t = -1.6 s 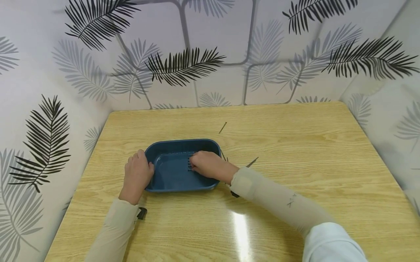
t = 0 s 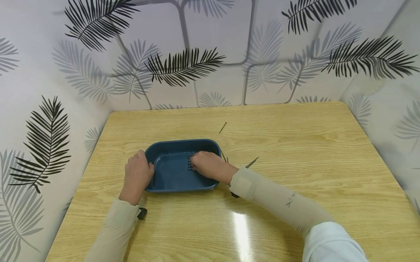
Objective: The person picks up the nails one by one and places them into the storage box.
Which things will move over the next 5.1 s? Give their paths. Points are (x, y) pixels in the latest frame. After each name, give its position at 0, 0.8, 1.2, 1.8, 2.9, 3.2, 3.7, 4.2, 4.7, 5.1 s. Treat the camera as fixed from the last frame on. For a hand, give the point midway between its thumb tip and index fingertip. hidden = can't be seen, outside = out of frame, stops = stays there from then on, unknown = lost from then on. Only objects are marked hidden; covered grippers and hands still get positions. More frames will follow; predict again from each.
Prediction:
dark metal nail: (253, 162) (253, 162) (253, 162) (253, 162) (250, 164) (250, 165) (250, 166) (250, 164) (249, 157) (245, 155)
right hand: (196, 165) (205, 150) (226, 144) (245, 151) (248, 163) (248, 164) (249, 164) (248, 162) (246, 157) (243, 154)

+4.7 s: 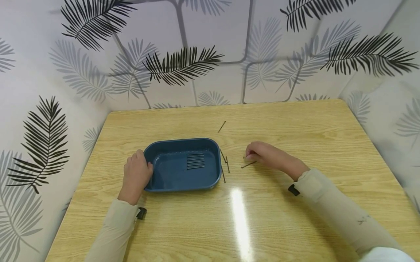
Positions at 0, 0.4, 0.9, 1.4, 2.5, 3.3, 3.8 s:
dark metal nail: (247, 156) (244, 154) (232, 153) (213, 156) (190, 169) stops
right hand: (245, 156) (242, 153) (231, 152) (214, 156) (193, 166) stops

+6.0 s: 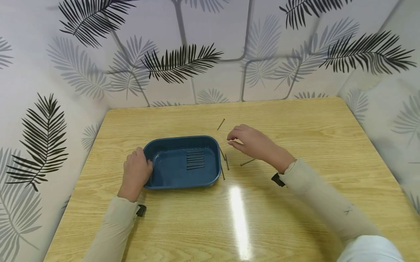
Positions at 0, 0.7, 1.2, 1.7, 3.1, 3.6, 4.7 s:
dark metal nail: (247, 162) (247, 162) (247, 162) (246, 163) (245, 161) (243, 157) (221, 150)
right hand: (228, 143) (247, 155) (246, 160) (244, 161) (243, 159) (242, 155) (223, 151)

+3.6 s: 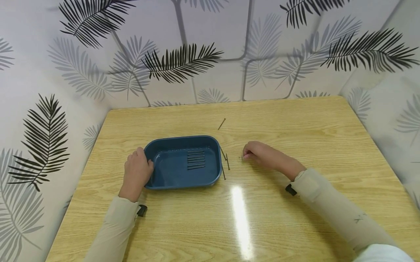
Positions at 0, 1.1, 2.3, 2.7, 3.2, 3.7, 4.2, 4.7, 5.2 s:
dark metal nail: (243, 156) (221, 150) (192, 166) (191, 169) stops
right hand: (243, 155) (223, 151) (195, 164) (193, 167) (195, 169) (195, 168) stops

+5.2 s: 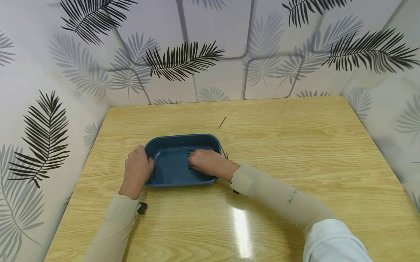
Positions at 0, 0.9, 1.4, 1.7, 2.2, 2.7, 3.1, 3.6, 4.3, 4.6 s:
dark metal nail: (227, 156) (227, 156) (227, 156) (227, 156) (227, 156) (227, 156) (227, 156) (227, 156) (231, 163) (233, 165)
right hand: (195, 163) (193, 163) (200, 151) (208, 144) (228, 134) (236, 145) (233, 154) (229, 160) stops

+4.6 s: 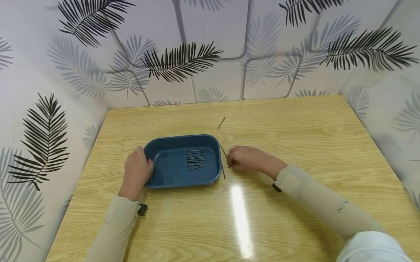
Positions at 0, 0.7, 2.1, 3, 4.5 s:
dark metal nail: (230, 165) (232, 164) (235, 149) (204, 167) (190, 171)
right hand: (230, 163) (234, 162) (231, 148) (206, 164) (195, 168)

